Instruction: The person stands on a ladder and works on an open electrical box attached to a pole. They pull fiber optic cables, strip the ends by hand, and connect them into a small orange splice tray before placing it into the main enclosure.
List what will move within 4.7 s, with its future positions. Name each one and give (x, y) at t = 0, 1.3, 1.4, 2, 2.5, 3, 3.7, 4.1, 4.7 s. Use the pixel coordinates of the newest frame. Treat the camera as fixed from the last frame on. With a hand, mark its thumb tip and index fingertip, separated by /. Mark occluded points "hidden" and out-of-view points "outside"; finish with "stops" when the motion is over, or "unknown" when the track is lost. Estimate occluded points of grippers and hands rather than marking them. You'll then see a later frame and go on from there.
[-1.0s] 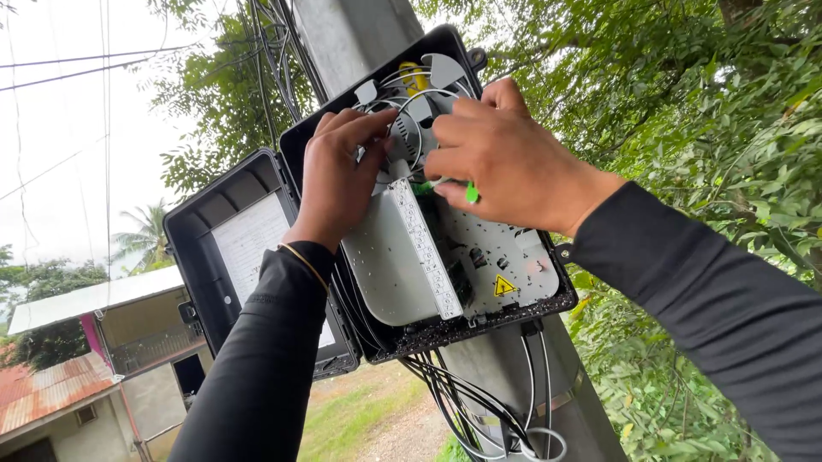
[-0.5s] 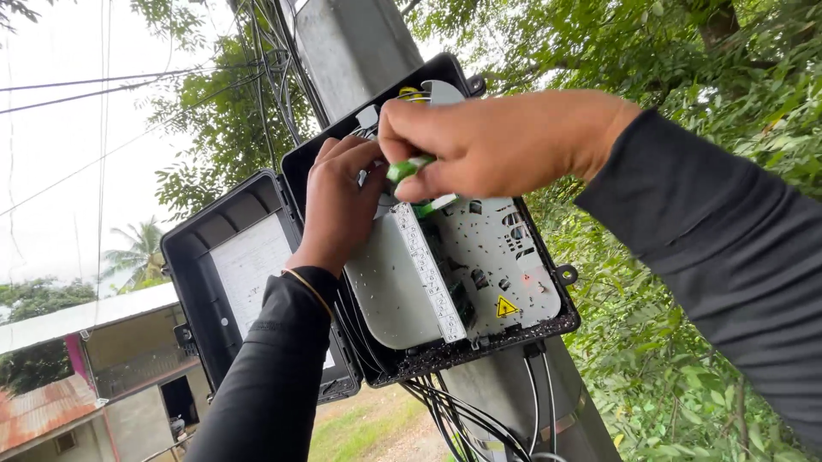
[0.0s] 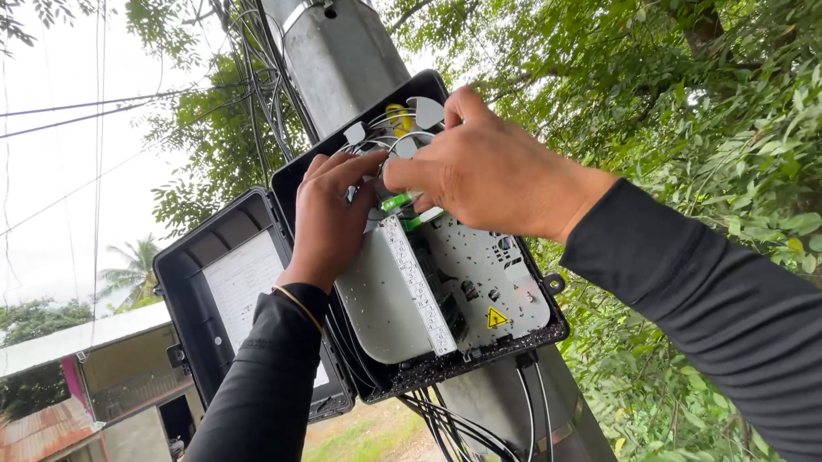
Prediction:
white fiber cable with green connector: (398, 164) (409, 161) (401, 154) (428, 157) (427, 159) (421, 155) (392, 159) (392, 159) hidden
black hinged enclosure lid: (235, 298) (235, 298) (235, 298) (235, 298) (235, 298) (235, 298) (235, 298) (94, 368) (323, 238)
left hand: (375, 185)/(384, 153) (383, 183)/(386, 149) (383, 181)/(387, 148) (377, 174)/(388, 151) (386, 181)/(389, 144) (378, 175)/(377, 144) (264, 439)/(305, 429) outside (438, 380)/(412, 324)
right hand: (411, 201)/(397, 189) (424, 225)/(427, 220) (424, 230)/(421, 222) (462, 163)/(459, 142) (463, 134)/(478, 131) (461, 142)/(480, 126) (491, 150)/(499, 139) (587, 199)/(598, 186) (316, 193)/(356, 223)

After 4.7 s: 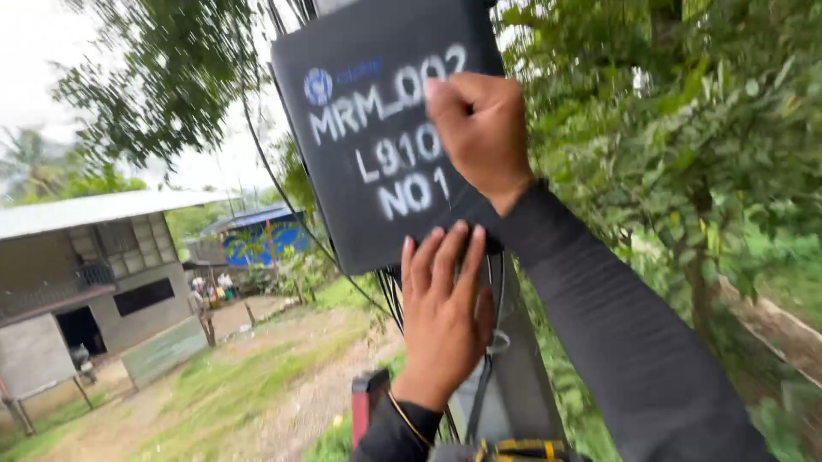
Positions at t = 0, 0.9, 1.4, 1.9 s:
black hinged enclosure lid: (392, 135) (384, 140) (426, 236) hidden
left hand: (483, 291)/(476, 231) (465, 255)/(426, 202) (516, 420)/(506, 402) outside/(546, 460)

